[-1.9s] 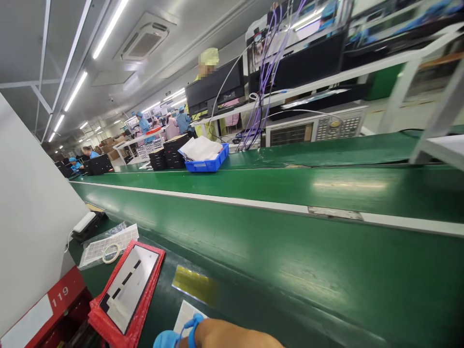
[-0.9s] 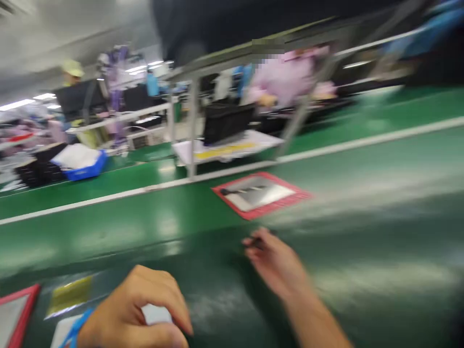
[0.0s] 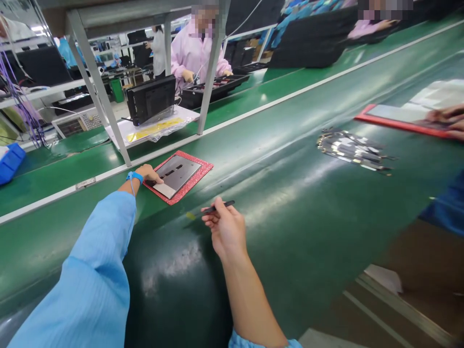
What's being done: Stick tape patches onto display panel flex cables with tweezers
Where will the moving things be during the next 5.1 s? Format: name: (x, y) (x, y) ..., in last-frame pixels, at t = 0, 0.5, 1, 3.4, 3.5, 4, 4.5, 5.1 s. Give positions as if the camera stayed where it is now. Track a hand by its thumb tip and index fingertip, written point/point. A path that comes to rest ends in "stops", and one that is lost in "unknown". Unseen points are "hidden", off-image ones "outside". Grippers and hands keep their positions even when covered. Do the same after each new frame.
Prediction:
black tweezers: (216, 207) (217, 208) (204, 215) hidden hidden hidden (166, 322) (176, 314)
display panel on red bubble wrap: (178, 176) (167, 173) (128, 272) (149, 295) (149, 294) (151, 291) (153, 288) (157, 283)
yellow tape patch: (191, 216) (196, 212) (189, 221) hidden hidden hidden outside outside
left hand: (161, 174)/(156, 174) (154, 163)/(157, 165) (122, 284)/(130, 293) outside outside outside outside outside
right hand: (215, 193)/(214, 206) (219, 194)/(217, 207) (207, 203)/(203, 215) unknown

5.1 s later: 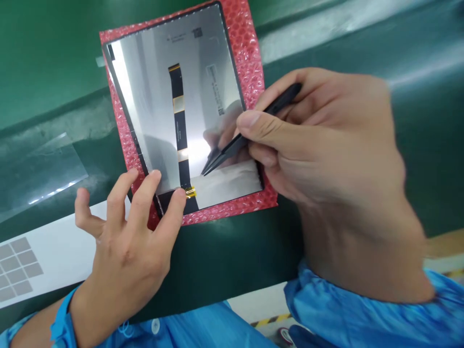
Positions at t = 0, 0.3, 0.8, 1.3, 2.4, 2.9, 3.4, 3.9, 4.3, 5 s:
black tweezers: (251, 129) (248, 131) (240, 138) (38, 318) (23, 238) outside (202, 125) (208, 136) stops
display panel on red bubble wrap: (185, 111) (186, 112) (183, 124) (179, 116) stops
yellow tape patch: (189, 193) (184, 190) (175, 185) (166, 181) (166, 181) (166, 181) (166, 181) hidden hidden hidden
gray tape patch: hidden hidden hidden hidden (26, 268) (5, 282) (181, 183) (180, 195) stops
left hand: (153, 218)/(181, 202) (162, 221)/(195, 196) (200, 233)/(191, 195) (51, 342)/(85, 320) (57, 267)/(40, 243) (55, 265)/(33, 244) (97, 275)/(90, 264) (160, 211)/(161, 191) stops
right hand: (222, 113)/(263, 120) (225, 121)/(256, 123) (226, 120)/(256, 122) outside/(55, 302) (0, 246)/(40, 231) outside/(25, 227) (171, 120)/(205, 124) (174, 132)/(209, 137) stops

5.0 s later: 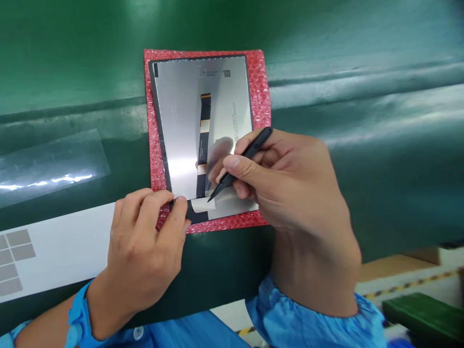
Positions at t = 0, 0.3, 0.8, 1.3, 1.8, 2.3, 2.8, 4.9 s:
black tweezers: (240, 164) (240, 164) (241, 164) (241, 163) (241, 162) (257, 155) (244, 150) hidden
display panel on red bubble wrap: (207, 137) (207, 137) (207, 137) (207, 137) (207, 137) (207, 137) (207, 137) outside
gray tape patch: (203, 205) (203, 204) (203, 204) (202, 204) (201, 203) (199, 199) (193, 194) outside
left hand: (177, 216)/(183, 199) (177, 216)/(183, 199) (175, 217)/(185, 202) (176, 221)/(193, 211) (181, 224)/(194, 214) (190, 223)/(198, 202) (187, 229)/(190, 197) outside
right hand: (214, 152)/(235, 164) (214, 152)/(235, 164) (215, 152)/(236, 166) (213, 153)/(234, 164) (212, 156)/(237, 163) (233, 139)/(251, 151) (225, 138)/(240, 144) unknown

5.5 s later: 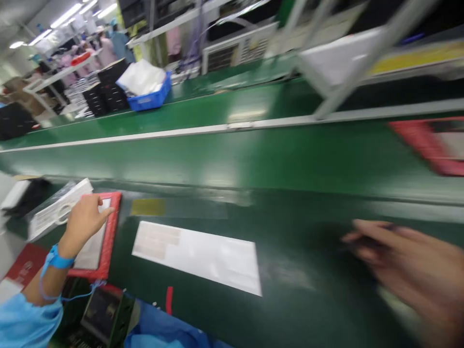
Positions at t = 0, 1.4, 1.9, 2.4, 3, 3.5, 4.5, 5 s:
black tweezers: (366, 237) (367, 202) (429, 198) outside (420, 244) (431, 245) (197, 224) (196, 223)
display panel on red bubble wrap: (441, 143) (437, 120) outside (351, 212) (324, 251) (328, 264) stops
left hand: (111, 210)/(100, 209) (408, 96)/(374, 100) outside (341, 201)/(307, 196) (270, 260)/(262, 261) (256, 256)/(262, 255) (180, 250)/(179, 232) (181, 251)/(179, 232)
right hand: (331, 209)/(350, 226) (359, 194)/(365, 202) (459, 169)/(421, 192) (428, 192)/(429, 217) (392, 216)/(389, 230) (427, 218)/(424, 239) (184, 223)/(196, 222) (184, 222)/(195, 223)

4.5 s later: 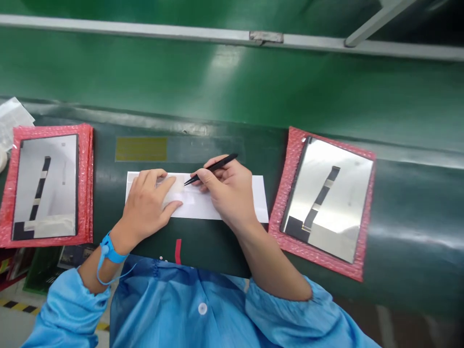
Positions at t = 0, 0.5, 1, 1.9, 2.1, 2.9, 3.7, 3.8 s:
black tweezers: (211, 169) (207, 168) (205, 168) (242, 182) (243, 183) (186, 138) (184, 137) (189, 135)
gray tape patch: (178, 185) (178, 185) (177, 187) (218, 202) (216, 202) (211, 206) stops
left hand: (178, 201)/(176, 181) (181, 203)/(177, 182) (178, 202)/(177, 179) (193, 210)/(202, 196) (198, 212)/(207, 199) (155, 165)/(162, 153) (150, 162)/(160, 153) (150, 161)/(160, 152)
right hand: (195, 168)/(205, 168) (192, 168)/(202, 169) (191, 167)/(200, 170) (227, 179)/(230, 182) (233, 179)/(237, 183) (174, 140)/(182, 140) (170, 136)/(179, 139) (174, 131)/(186, 137)

